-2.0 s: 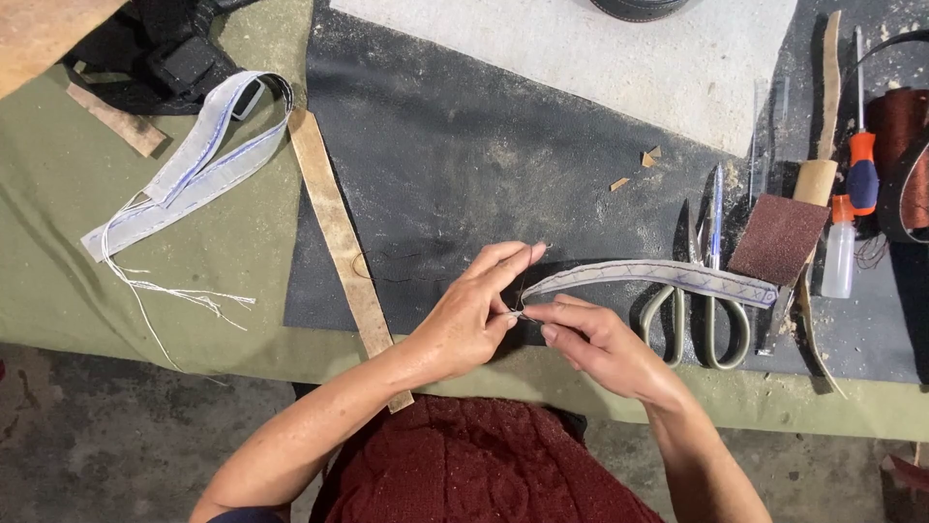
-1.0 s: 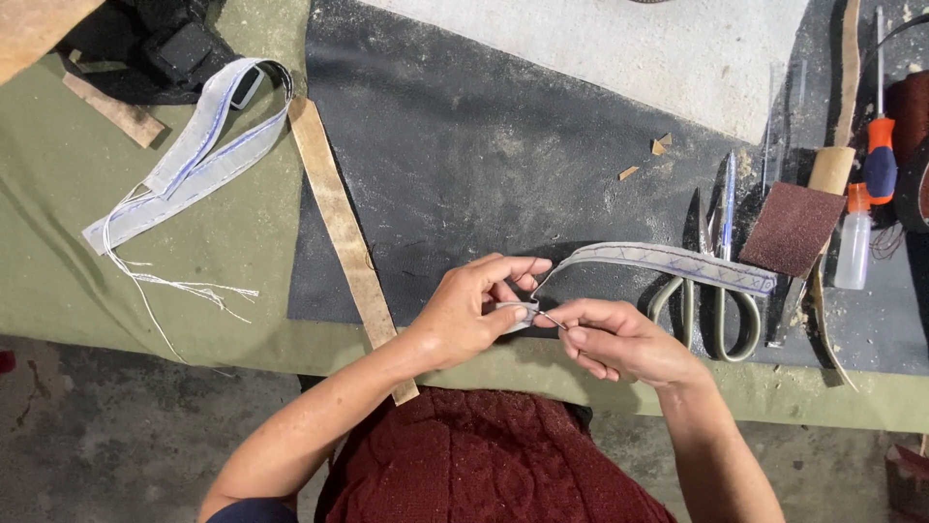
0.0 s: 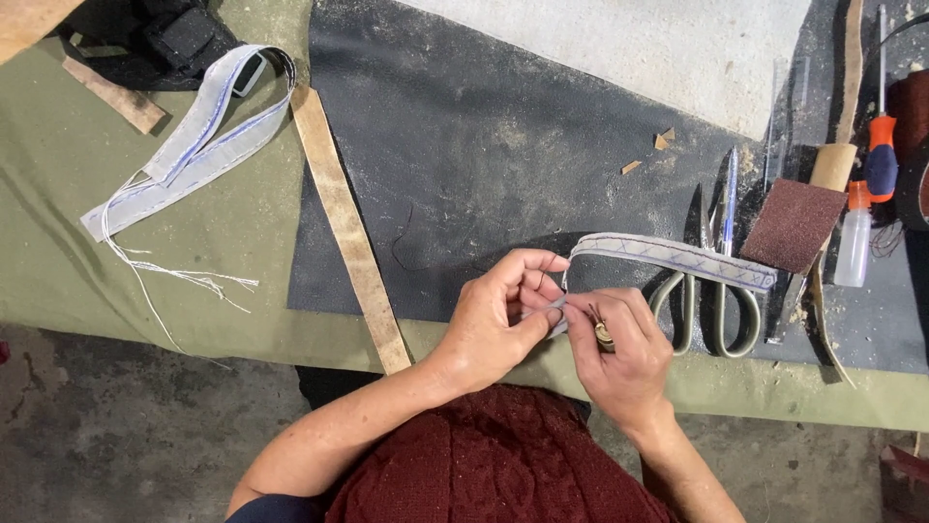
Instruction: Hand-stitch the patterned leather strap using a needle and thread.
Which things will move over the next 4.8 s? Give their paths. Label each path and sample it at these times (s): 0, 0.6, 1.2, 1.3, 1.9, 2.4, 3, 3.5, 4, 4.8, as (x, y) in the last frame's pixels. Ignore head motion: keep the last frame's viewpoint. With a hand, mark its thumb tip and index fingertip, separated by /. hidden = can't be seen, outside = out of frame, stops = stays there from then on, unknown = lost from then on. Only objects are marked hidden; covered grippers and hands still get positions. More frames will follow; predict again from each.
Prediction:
wooden-handled stitching awl needle: (599, 328) (610, 296) (567, 302) (568, 301) (568, 301) (563, 303) (565, 308) (571, 301) (573, 300) (559, 312)
dark brown sewing thread: (559, 291) (550, 290) (550, 285) (552, 284) (554, 285) (549, 283) (539, 272) (557, 285) (558, 291) (548, 296)
left hand: (553, 314)/(561, 262) (541, 301)/(550, 253) (546, 296)/(549, 257) (548, 297)/(551, 257) (548, 297)/(557, 274) (547, 296)/(563, 279) (543, 289)/(552, 266) (549, 297)/(558, 275) (540, 297)/(557, 238) (533, 295)/(549, 232)
right hand: (569, 303)/(569, 303) (621, 305)/(588, 339) (574, 321)/(569, 290) (576, 320)/(570, 289) (575, 320)/(558, 308) (575, 314)/(563, 310) (579, 326)/(558, 322) (578, 313)/(558, 311) (582, 311)/(575, 311) (573, 321)/(557, 324)

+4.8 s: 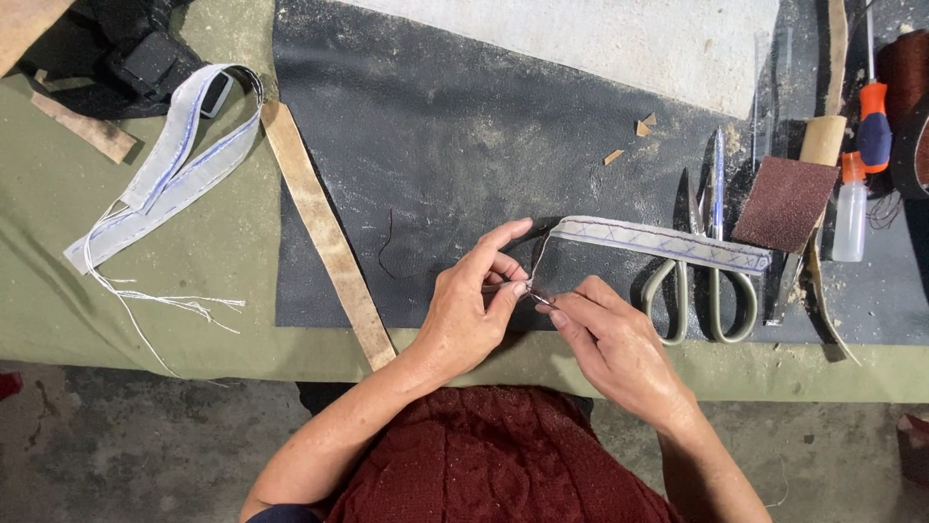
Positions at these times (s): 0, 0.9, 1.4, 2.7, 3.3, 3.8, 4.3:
grey leather strap with blue pattern: (610, 232) (611, 256) (612, 266) (613, 274) stops
wooden-handled stitching awl needle: (544, 302) (563, 294) (590, 315) stops
dark brown sewing thread: (531, 288) (510, 299) (470, 271) (385, 251) (382, 245) (391, 259) (380, 257)
left hand: (517, 287)/(527, 223) (490, 254)/(516, 247) (435, 229)/(450, 209) (524, 313)/(540, 293) (529, 323)/(554, 301) (495, 293)/(502, 277) (492, 305)/(488, 324)
right hand: (558, 311)/(543, 315) (527, 294)/(523, 308) (554, 310)/(547, 320) (549, 313)/(543, 319) (551, 308)/(550, 325) (553, 311)/(549, 325) (546, 309)/(534, 311)

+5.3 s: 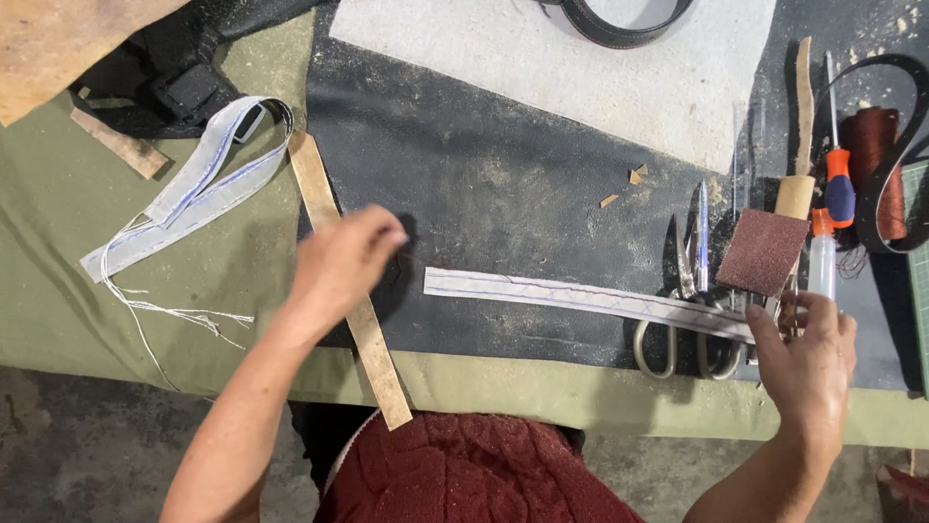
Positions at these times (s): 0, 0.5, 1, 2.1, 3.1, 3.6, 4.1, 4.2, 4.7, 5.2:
grey leather strap with blue pattern: (588, 298) (651, 304) (637, 298) (629, 296) (633, 300) (639, 295) (636, 280) (635, 277) (633, 268) (633, 263)
wooden-handled stitching awl needle: (791, 312) (576, 286) (569, 286) (569, 278) (539, 291) (542, 284) (531, 250) (532, 252) (529, 246) (528, 241)
dark brown sewing thread: (412, 259) (368, 185) stops
left hand: (402, 239)/(400, 242) (499, 267)/(518, 254) (502, 282)/(514, 269) (513, 264)/(501, 283) (494, 299)/(489, 293) (493, 327)/(488, 312) (501, 240)/(490, 247) (505, 250)/(490, 244) (496, 255)/(489, 234) (497, 252)/(495, 237)
right hand: (755, 313)/(794, 300) (573, 276)/(557, 254) (561, 257)/(547, 248) (559, 256)/(544, 253) (550, 307)/(535, 297) (560, 300)/(540, 289) (546, 261)/(529, 255) (549, 265)/(535, 261) (544, 255)/(534, 259) (543, 253)/(535, 259)

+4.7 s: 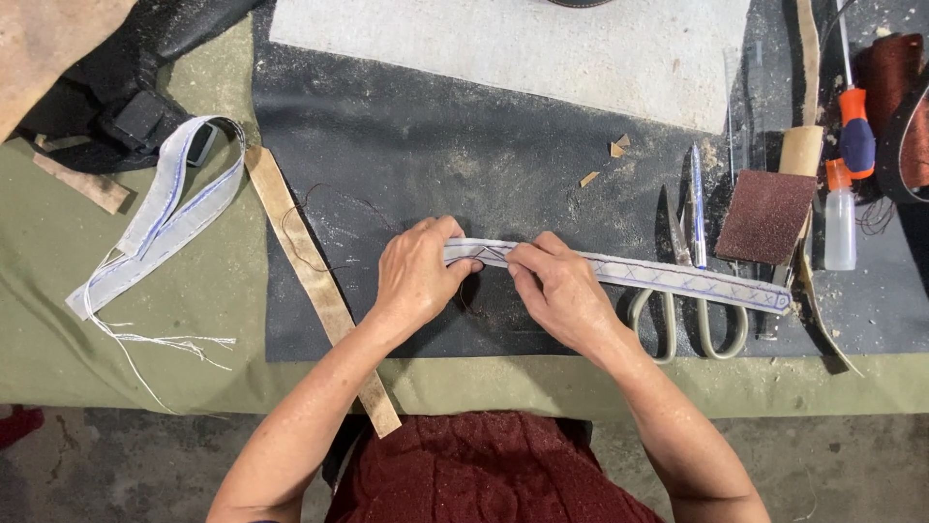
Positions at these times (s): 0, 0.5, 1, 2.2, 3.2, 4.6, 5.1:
grey leather strap with blue pattern: (613, 270) (613, 265) (615, 266) (633, 273) (623, 283) stops
left hand: (469, 269)/(461, 247) (470, 265)/(467, 249) (469, 251)/(468, 255) (475, 268)/(480, 264) (471, 268)/(463, 277) (454, 244)/(462, 245) (451, 246)/(462, 242)
right hand: (517, 265)/(507, 270) (517, 263)/(509, 269) (518, 261)/(497, 267) (521, 261)/(493, 251) (503, 273)/(503, 286) (513, 251)/(512, 266) (502, 251)/(505, 271)

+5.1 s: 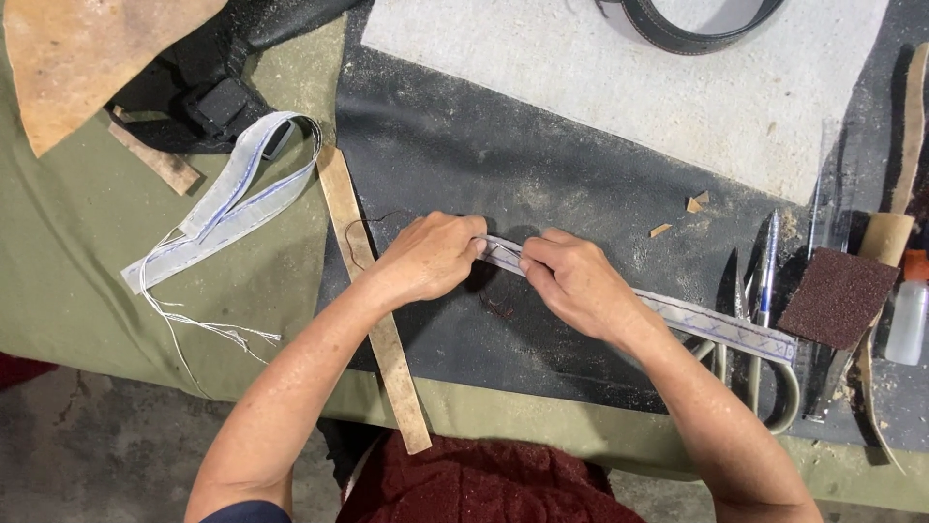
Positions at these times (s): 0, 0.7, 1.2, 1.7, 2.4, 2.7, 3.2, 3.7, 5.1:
grey leather strap with blue pattern: (642, 304) (646, 307) (648, 306) (642, 316) (637, 295) (638, 302) (634, 307) (635, 313) (625, 348)
wooden-handled stitching awl needle: (514, 250) (509, 253) (511, 253) (514, 262) (552, 313) (548, 333) (540, 346) (532, 361) (572, 397)
dark brown sewing thread: (366, 221) (366, 221) (366, 221) (366, 221) (351, 296) (518, 348) (507, 316) (515, 311) (485, 327)
left hand: (477, 243)/(487, 241) (482, 247)/(485, 260) (490, 258)/(496, 274) (513, 284)/(506, 287) (525, 344)/(519, 362) (538, 361)/(545, 318) (552, 371)/(527, 267) (515, 367)/(540, 260) (539, 375)/(536, 266)
right hand: (527, 257)/(527, 276) (528, 257)/(516, 270) (523, 254)/(513, 266) (534, 278)/(529, 285) (566, 331)/(563, 330) (556, 341)/(550, 339) (552, 351)/(542, 353) (545, 367)/(533, 376) (580, 412)/(574, 401)

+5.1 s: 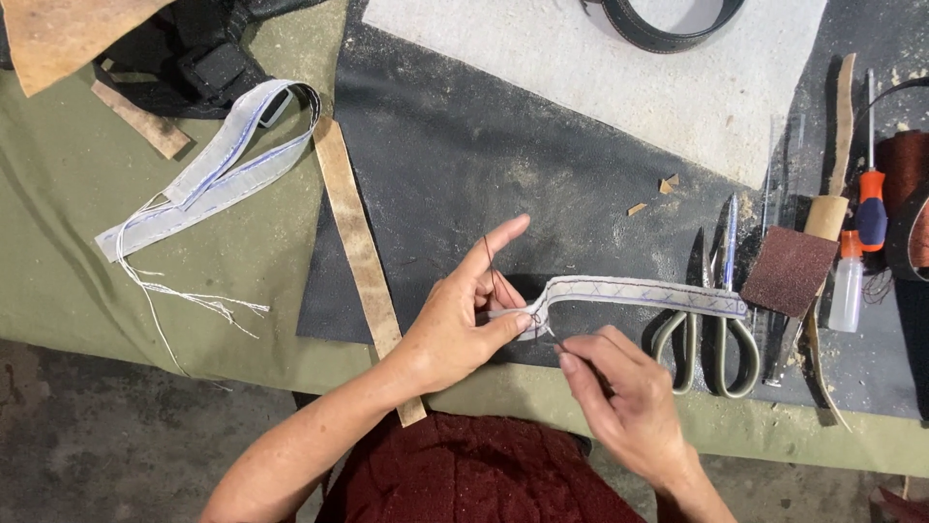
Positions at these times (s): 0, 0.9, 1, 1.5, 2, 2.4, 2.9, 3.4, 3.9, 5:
dark brown sewing thread: (489, 254) (501, 265) (501, 265) (505, 269) (505, 270) (516, 274) (518, 277) (522, 280) (524, 281) (514, 282)
left hand: (530, 321)/(527, 218) (530, 322)/(538, 231) (529, 323)/(539, 235) (533, 327)/(548, 244) (540, 330)/(551, 240) (532, 326)/(553, 242) (539, 333)/(562, 252) (532, 329)/(562, 255) (537, 327)/(564, 260) (538, 329)/(556, 268)
right hand: (566, 358)/(560, 350) (561, 349)/(555, 342) (560, 348)/(554, 341) (560, 352)/(553, 347) (593, 342)/(570, 342) (566, 360)/(550, 341) (561, 355)/(550, 349) (562, 353)/(554, 355) (557, 356)/(563, 375) (559, 355)/(556, 370)

